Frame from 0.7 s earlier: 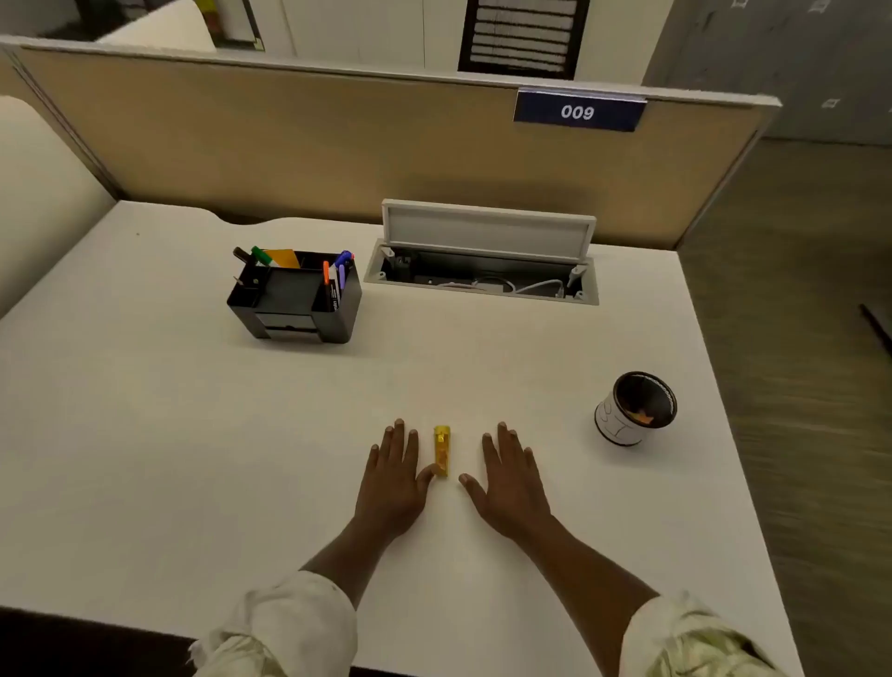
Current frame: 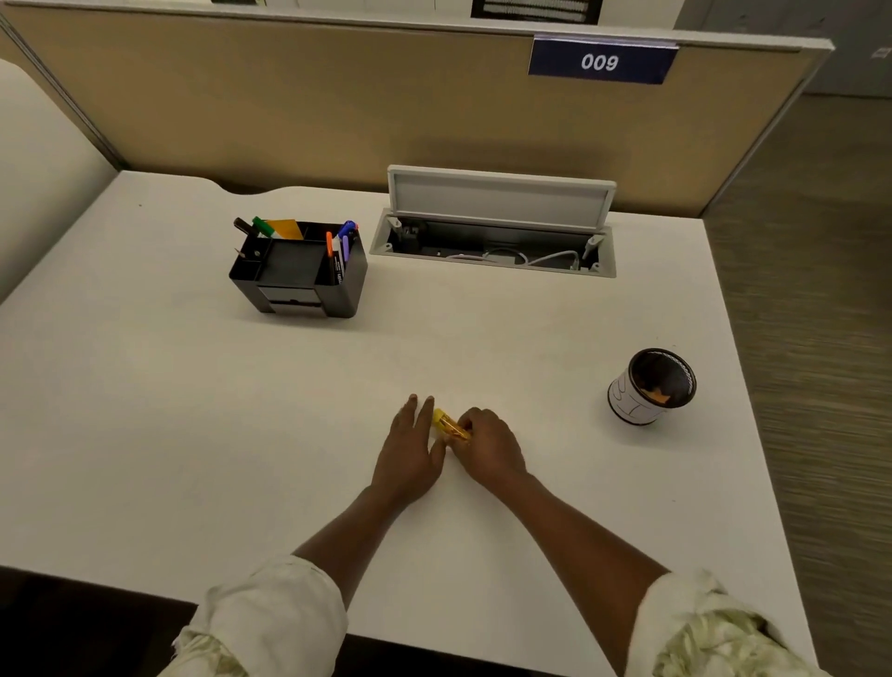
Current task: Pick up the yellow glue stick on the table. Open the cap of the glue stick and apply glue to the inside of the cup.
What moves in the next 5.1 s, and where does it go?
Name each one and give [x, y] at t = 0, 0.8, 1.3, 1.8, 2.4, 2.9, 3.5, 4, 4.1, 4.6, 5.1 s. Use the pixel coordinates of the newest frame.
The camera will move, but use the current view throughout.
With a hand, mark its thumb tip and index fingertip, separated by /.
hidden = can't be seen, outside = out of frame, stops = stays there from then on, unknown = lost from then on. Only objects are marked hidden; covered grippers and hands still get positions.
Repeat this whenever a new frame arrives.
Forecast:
yellow translucent tube (glue stick): [453, 429] [654, 385] [717, 379] [713, 353] [689, 358] [704, 342] [679, 363] [707, 348] [723, 337] [672, 371] [697, 363]
small yellow cap: [439, 416] [628, 385] [680, 364] [642, 346] [625, 352] [624, 365] [617, 374] [621, 379] [620, 380] [617, 385] [640, 375]
left hand: [446, 436]/[435, 399] [654, 387]/[639, 384] [691, 366]/[681, 362] [660, 347]/[652, 346] [638, 354]/[629, 349] [638, 367]/[631, 364] [631, 379]/[624, 374] [633, 383]/[625, 377] [631, 385]/[623, 379] [630, 388]/[622, 382] [645, 383]/[655, 372]
right hand: [453, 437]/[462, 430] [663, 372]/[641, 382] [734, 365]/[714, 379] [727, 347]/[710, 352] [682, 369]/[695, 338] [699, 353]/[714, 315] [686, 368]/[696, 337] [709, 353]/[743, 318] [723, 346]/[761, 307] [685, 370]/[689, 341] [706, 364]/[718, 343]

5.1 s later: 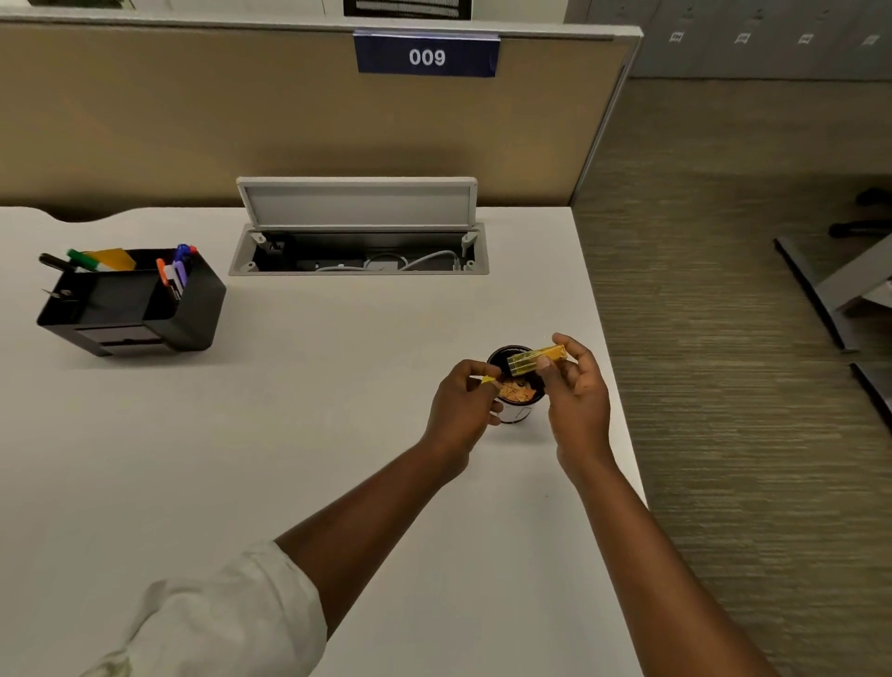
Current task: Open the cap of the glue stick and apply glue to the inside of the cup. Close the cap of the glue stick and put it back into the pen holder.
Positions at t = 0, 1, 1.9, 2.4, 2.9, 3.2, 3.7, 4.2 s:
yellow translucent tube (glue stick): [537, 359] [537, 337] [481, 368] [404, 379] [347, 403] [308, 385] [207, 355] [114, 307]
small yellow cap: [485, 378] [464, 393] [445, 367] [389, 366] [336, 385] [303, 367] [222, 343] [126, 305]
left hand: [489, 385]/[499, 373] [469, 400]/[472, 388] [443, 367]/[447, 360] [384, 358]/[391, 343] [328, 371]/[333, 354] [312, 401]/[321, 402] [194, 364]/[190, 346] [80, 318]/[89, 301]
right hand: [545, 359]/[556, 336] [536, 350]/[541, 317] [483, 376]/[494, 351] [425, 369]/[414, 407] [368, 390]/[342, 426] [328, 393]/[294, 411] [247, 484]/[283, 432] [260, 513]/[285, 439]

